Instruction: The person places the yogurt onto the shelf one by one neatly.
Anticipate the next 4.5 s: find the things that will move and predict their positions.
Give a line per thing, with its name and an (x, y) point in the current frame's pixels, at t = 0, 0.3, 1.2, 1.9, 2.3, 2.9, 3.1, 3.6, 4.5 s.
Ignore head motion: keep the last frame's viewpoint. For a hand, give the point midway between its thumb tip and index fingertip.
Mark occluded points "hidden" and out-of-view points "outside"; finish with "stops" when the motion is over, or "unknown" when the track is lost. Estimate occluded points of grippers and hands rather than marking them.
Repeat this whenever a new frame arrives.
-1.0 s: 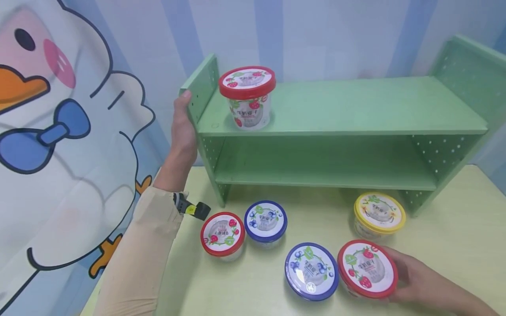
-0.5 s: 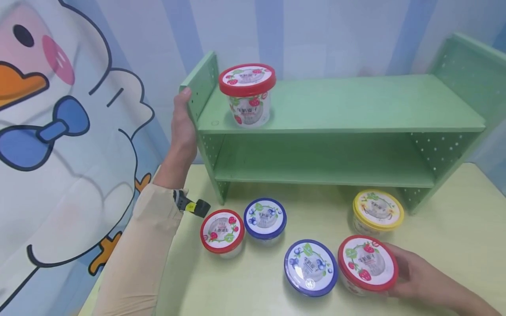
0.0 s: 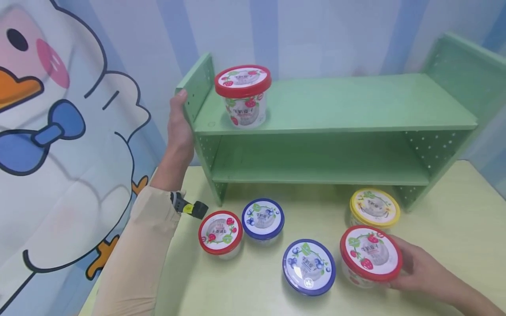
large red-lidded strawberry yogurt cup: (368, 258) (371, 245) (379, 211) (384, 182) (382, 175) (383, 164) (383, 161) (383, 154) (378, 141)
right hand: (366, 248) (368, 238) (376, 212) (380, 184) (377, 176) (377, 168) (376, 165) (376, 159) (373, 148)

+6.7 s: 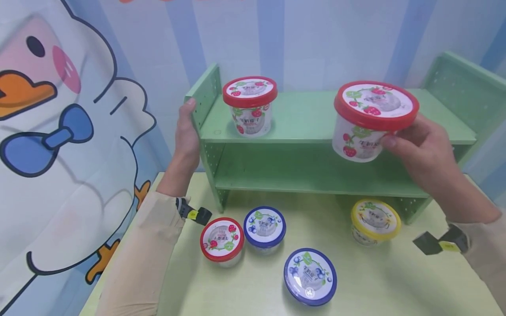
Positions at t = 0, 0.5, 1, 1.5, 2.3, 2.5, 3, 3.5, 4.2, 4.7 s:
large red-lidded strawberry yogurt cup: (372, 120) (368, 117) (362, 113) (359, 109) (353, 107) (352, 107) (345, 104) (339, 105) stops
right hand: (368, 127) (365, 124) (360, 121) (357, 116) (352, 112) (351, 111) (345, 109) (340, 109) (336, 107) (335, 107)

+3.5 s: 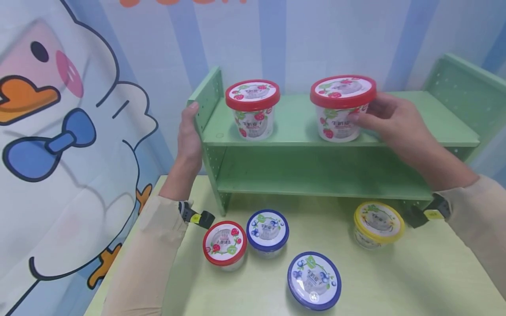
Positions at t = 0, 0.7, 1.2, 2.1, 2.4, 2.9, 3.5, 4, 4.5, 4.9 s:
right hand: (342, 111) (339, 110) (337, 109) (340, 109) (345, 107) (349, 112) (360, 117) (369, 121) (385, 129) (393, 140)

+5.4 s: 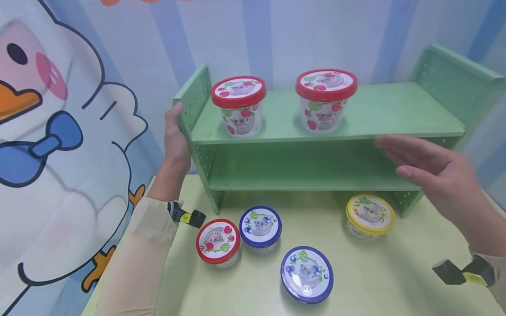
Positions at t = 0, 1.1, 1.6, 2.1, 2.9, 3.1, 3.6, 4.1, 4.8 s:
right hand: (379, 157) (362, 206) (345, 229) (335, 245) (321, 259) (318, 260) (314, 263) (309, 266) (305, 265)

